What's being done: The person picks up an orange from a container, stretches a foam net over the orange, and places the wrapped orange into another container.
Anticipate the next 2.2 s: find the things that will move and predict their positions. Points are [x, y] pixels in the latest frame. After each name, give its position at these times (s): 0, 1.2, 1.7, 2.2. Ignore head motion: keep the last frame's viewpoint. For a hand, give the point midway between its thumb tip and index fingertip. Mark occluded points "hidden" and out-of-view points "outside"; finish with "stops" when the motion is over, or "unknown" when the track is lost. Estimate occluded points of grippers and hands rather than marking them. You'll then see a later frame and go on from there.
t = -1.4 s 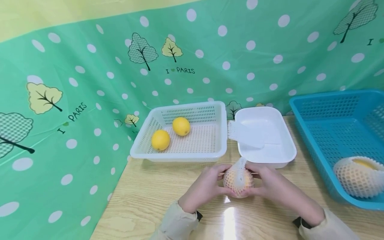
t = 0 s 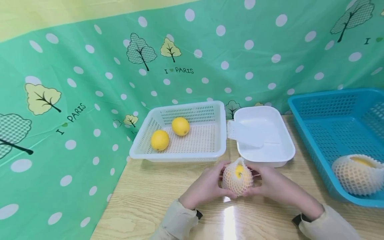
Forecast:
orange in white foam net: [238, 179] [241, 168] [242, 163] [248, 166]
left hand: [234, 180] [233, 166] [231, 165] [235, 167]
right hand: [239, 180] [238, 169] [244, 160] [245, 163]

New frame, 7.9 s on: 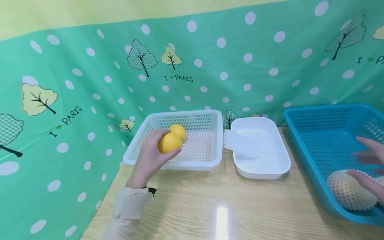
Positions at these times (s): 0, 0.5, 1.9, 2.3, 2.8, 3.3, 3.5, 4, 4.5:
orange: [170, 144] [175, 153] [220, 187] [232, 201] [236, 207] [234, 208] [233, 209] [233, 214] [233, 216]
left hand: [173, 142] [178, 151] [228, 188] [240, 204] [244, 211] [243, 209] [243, 207] [238, 203] [233, 198]

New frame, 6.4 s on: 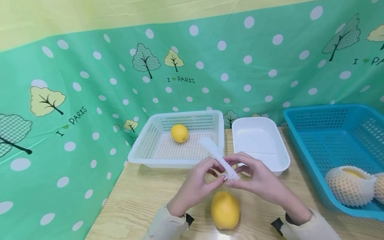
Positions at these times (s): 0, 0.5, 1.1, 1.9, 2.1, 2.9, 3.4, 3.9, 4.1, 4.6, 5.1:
white foam net: [219, 159] [220, 159] [223, 162] [224, 155] [223, 153] [226, 175] [226, 178] [226, 184] [227, 184] [227, 187] [227, 191]
left hand: [224, 177] [219, 177] [214, 171] [216, 169] [215, 168] [213, 192] [214, 199] [214, 210] [214, 208] [217, 201] [225, 213]
right hand: [223, 173] [224, 171] [231, 168] [229, 166] [227, 169] [229, 193] [228, 208] [229, 207] [231, 209] [233, 212] [236, 210]

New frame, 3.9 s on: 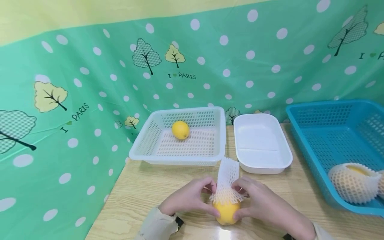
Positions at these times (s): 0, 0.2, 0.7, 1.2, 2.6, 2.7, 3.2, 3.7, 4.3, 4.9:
orange: [227, 207] [226, 207] [227, 209] [230, 210] [228, 193] [227, 192] [228, 193] [228, 193] [224, 197] [222, 197]
white foam net: [227, 181] [228, 181] [228, 184] [228, 188] [227, 182] [225, 182] [220, 185] [221, 186] [215, 192] [215, 192]
left hand: [215, 207] [215, 205] [218, 198] [226, 210] [224, 191] [223, 186] [223, 196] [224, 197] [219, 201] [218, 202]
right hand: [230, 204] [231, 206] [234, 209] [237, 208] [227, 191] [226, 191] [221, 194] [224, 192] [224, 189] [224, 195]

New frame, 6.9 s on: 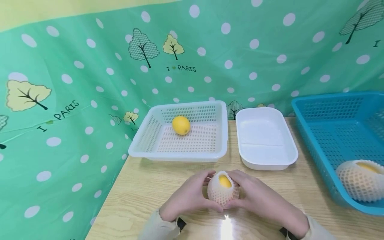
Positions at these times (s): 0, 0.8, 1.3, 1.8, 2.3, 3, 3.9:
orange: [223, 189] [223, 190] [226, 185] [228, 179] [232, 185] [235, 175] [264, 151]
white foam net: [223, 189] [223, 191] [226, 186] [228, 179] [232, 185] [235, 176] [262, 152]
left hand: [221, 194] [222, 195] [223, 188] [224, 182] [226, 188] [226, 178] [206, 159]
right hand: [219, 193] [223, 193] [226, 183] [233, 174] [234, 177] [235, 173] [263, 147]

